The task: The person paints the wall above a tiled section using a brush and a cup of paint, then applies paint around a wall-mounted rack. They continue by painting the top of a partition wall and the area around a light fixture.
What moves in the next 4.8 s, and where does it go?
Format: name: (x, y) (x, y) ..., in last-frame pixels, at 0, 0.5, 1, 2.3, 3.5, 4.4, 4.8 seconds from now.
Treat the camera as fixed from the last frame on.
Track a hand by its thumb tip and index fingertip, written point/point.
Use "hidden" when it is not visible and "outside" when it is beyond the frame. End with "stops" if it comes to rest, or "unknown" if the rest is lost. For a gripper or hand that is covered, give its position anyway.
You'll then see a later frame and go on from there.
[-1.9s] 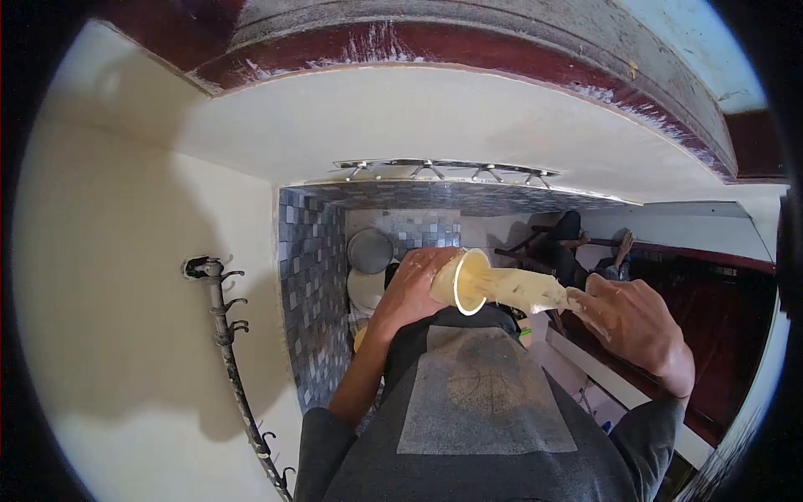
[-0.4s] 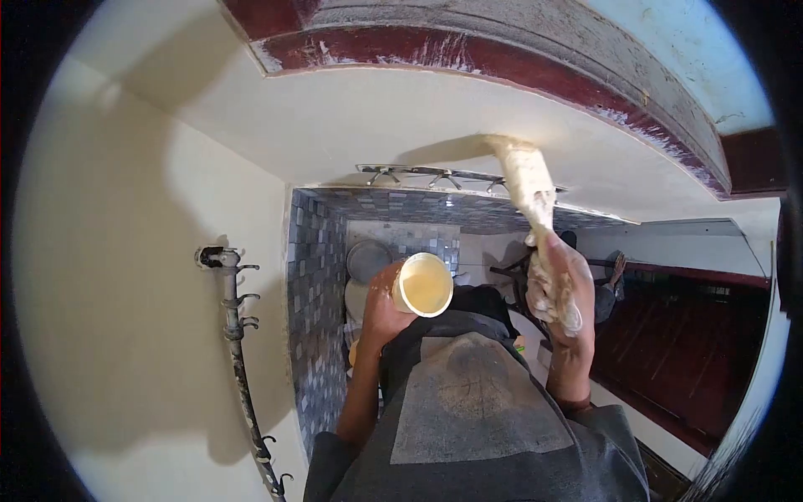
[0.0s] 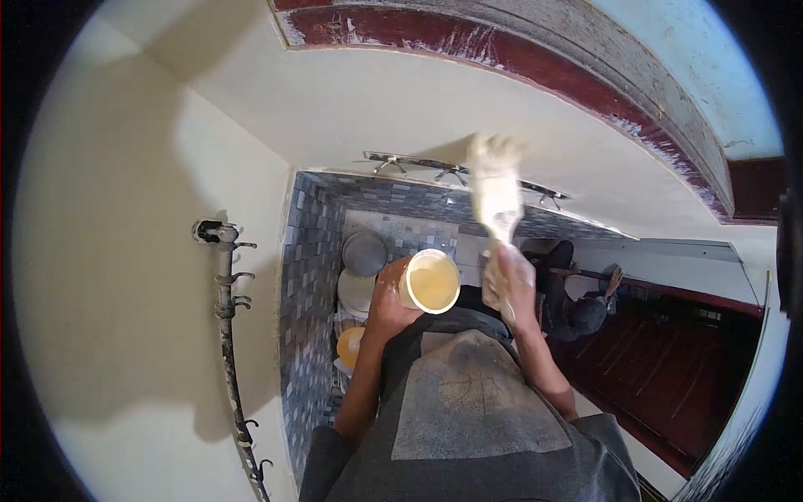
paint cup: (430, 281) (436, 281) (448, 287) (479, 292) (490, 293) (481, 301) (477, 304)
paint-covered brush: (499, 210) (538, 207) (442, 183) (431, 192) (491, 211) (560, 198) (550, 194)
left hand: (435, 301)/(418, 263) (441, 299)/(426, 261) (451, 304)/(440, 268) (455, 321)/(459, 286) (474, 318)/(482, 279) (484, 313)/(485, 272) (481, 320)/(486, 281)
right hand: (501, 250)/(487, 256) (547, 238)/(523, 246) (462, 221)/(463, 211) (459, 252)/(459, 240) (508, 267)/(508, 252) (540, 278)/(555, 250) (560, 239)/(542, 242)

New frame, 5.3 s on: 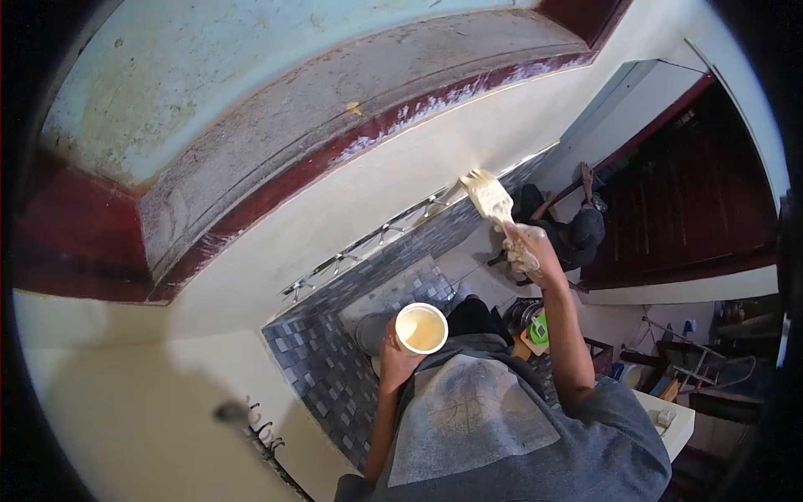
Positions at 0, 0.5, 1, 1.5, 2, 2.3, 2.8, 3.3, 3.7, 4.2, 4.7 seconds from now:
paint cup: (420, 329) (417, 332) (415, 321) (419, 321) (423, 321) (418, 322) (416, 328) (413, 334) (410, 331) (412, 341) (399, 342)
paint-covered brush: (498, 210) (506, 173) (519, 187) (544, 164) (493, 188) (526, 182) (466, 231) (497, 201) (442, 234) (464, 220) (428, 248)
right hand: (513, 222)/(507, 234) (509, 201)/(492, 204) (529, 194)/(525, 206) (551, 189)/(531, 197) (510, 201)/(502, 217) (535, 222)/(509, 226) (483, 250)/(480, 263) (512, 240)/(486, 246) (458, 254)/(453, 266) (480, 249)/(460, 255) (448, 268)/(443, 278)

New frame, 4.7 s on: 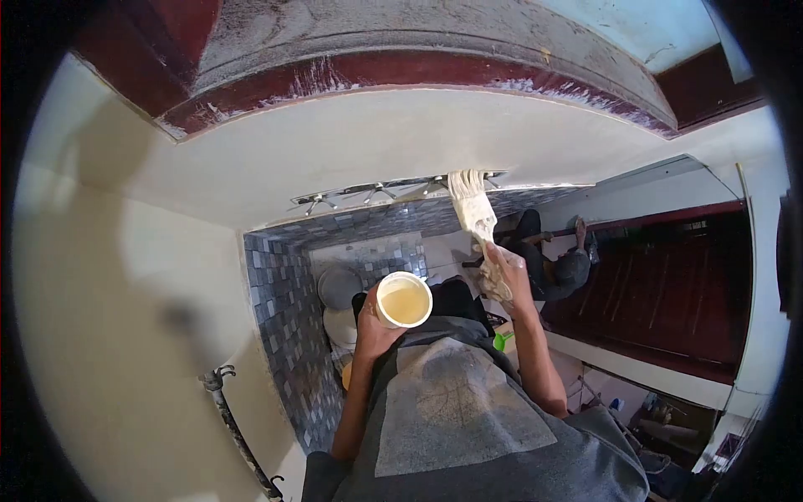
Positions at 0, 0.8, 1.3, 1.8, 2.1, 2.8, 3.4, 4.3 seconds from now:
paint cup: (404, 300) (407, 300) (411, 300) (408, 303) (401, 306) (396, 301) (447, 271) (490, 269)
paint-covered brush: (478, 217) (442, 222) (512, 208) (416, 225) (434, 205) (369, 227) (568, 282) (611, 303)
left hand: (417, 317)/(392, 282) (418, 318)/(394, 285) (423, 319)/(398, 284) (422, 320)/(398, 286) (413, 325)/(388, 290) (404, 329)/(377, 296) (452, 299)/(445, 254) (489, 297)/(490, 250)
right hand: (491, 245)/(478, 252) (457, 249)/(443, 257) (514, 250)/(489, 248) (431, 249)/(418, 261) (447, 249)/(419, 259) (404, 289)/(385, 300) (569, 320)/(553, 313) (614, 337)/(603, 325)

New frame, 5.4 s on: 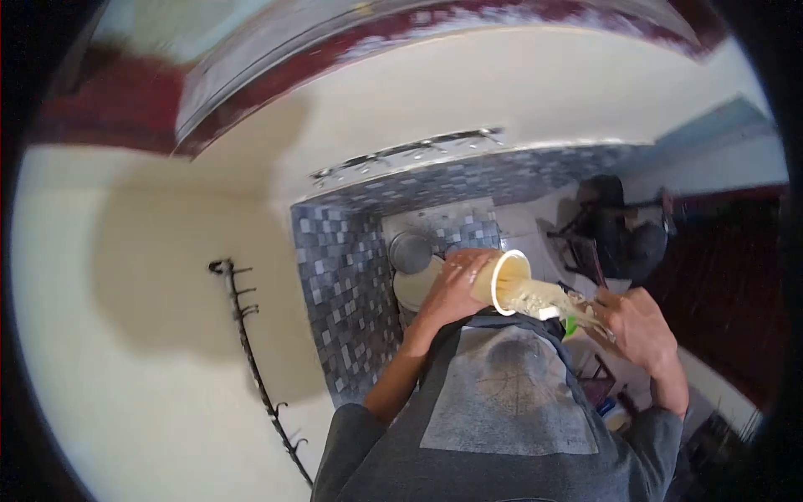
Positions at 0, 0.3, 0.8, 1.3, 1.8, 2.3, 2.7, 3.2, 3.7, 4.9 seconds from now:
paint cup: (502, 282) (470, 275) (397, 267) (378, 278) (398, 268) (446, 271) (460, 289) (458, 291) (451, 293) (459, 300)
paint-covered brush: (550, 301) (513, 291) (425, 272) (400, 275) (441, 269) (506, 288) (606, 221) (567, 170) (549, 162) (571, 169)
left hand: (498, 294)/(497, 255) (474, 292)/(462, 247) (405, 279)/(383, 251) (393, 287)/(359, 267) (409, 275)/(377, 254) (461, 284)/(430, 255) (472, 303)/(442, 278) (471, 307)/(444, 282) (464, 311)/(436, 285) (472, 314)/(441, 283)
right hand: (592, 332)/(590, 309) (554, 307)/(544, 287) (457, 279)/(457, 265) (427, 281)/(432, 275) (468, 276)/(470, 290) (538, 314)/(531, 316) (612, 255)/(606, 259) (571, 182)/(560, 190) (552, 192)/(542, 198) (568, 197)/(554, 203)

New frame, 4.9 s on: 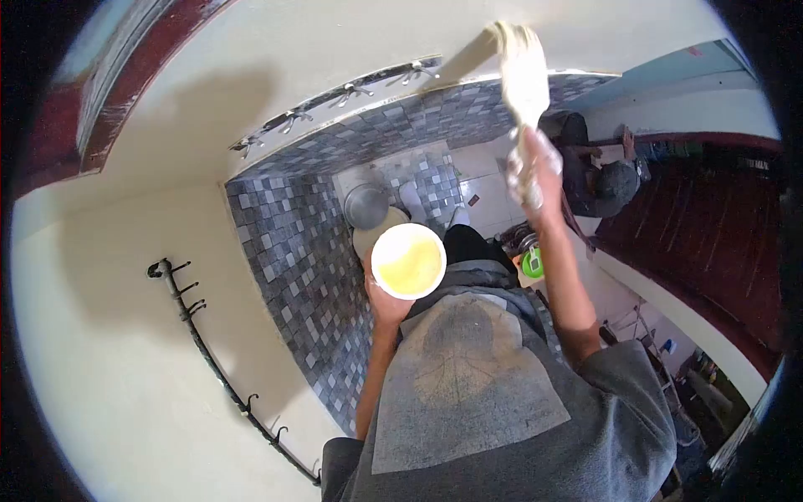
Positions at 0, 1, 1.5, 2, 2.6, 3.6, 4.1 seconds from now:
paint cup: (408, 261) (413, 253) (406, 247) (403, 242) (396, 242) (398, 235) (403, 229)
paint-covered brush: (527, 98) (523, 108) (619, 63) (529, 111) (582, 70) (621, 76) hidden
left hand: (425, 276)/(385, 244) (430, 269)/(396, 237) (423, 265)/(391, 236) (424, 260)/(390, 229) (419, 259)/(391, 232) (428, 253)/(390, 221) (436, 250)/(397, 214)
right hand: (525, 130)/(508, 139) (534, 125)/(525, 140) (609, 104)/(579, 102) (533, 129)/(524, 143) (585, 95)/(564, 108) (624, 100)/(611, 116) unknown

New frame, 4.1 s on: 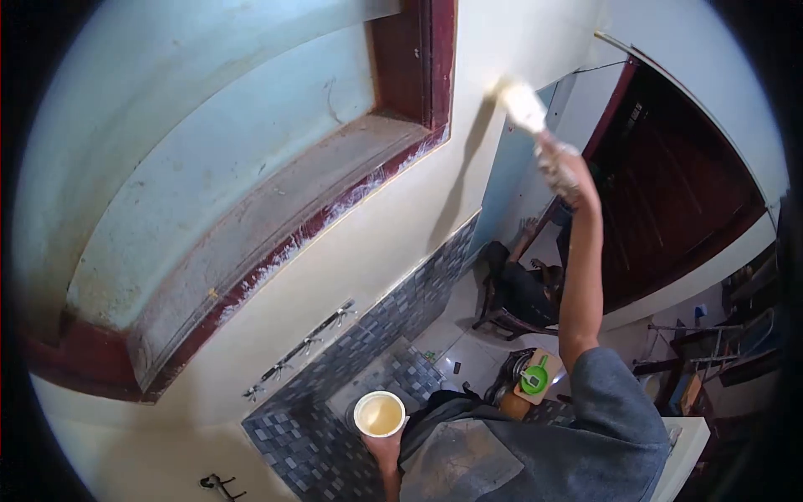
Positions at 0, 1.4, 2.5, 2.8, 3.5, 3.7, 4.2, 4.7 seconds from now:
paint cup: (379, 415) (419, 373) (455, 399) (465, 402) (467, 403) (452, 405) (441, 418) (440, 418)
paint-covered brush: (531, 118) (492, 342) (505, 389) (513, 383) (526, 371) (524, 327) (506, 216) (542, 130)
left hand: (407, 419)/(371, 408) (439, 387)/(414, 359) (460, 411)/(442, 379) (466, 416)/(450, 382) (472, 416)/(454, 386) (458, 415)/(436, 391) (449, 428)/(426, 406) (450, 428)/(426, 406)
right hand: (542, 134)/(538, 153) (531, 351)/(531, 339) (548, 379)/(547, 375) (547, 379)/(548, 374) (567, 366)/(560, 356) (552, 329)/(555, 330) (512, 218)/(509, 229) (547, 132)/(537, 140)

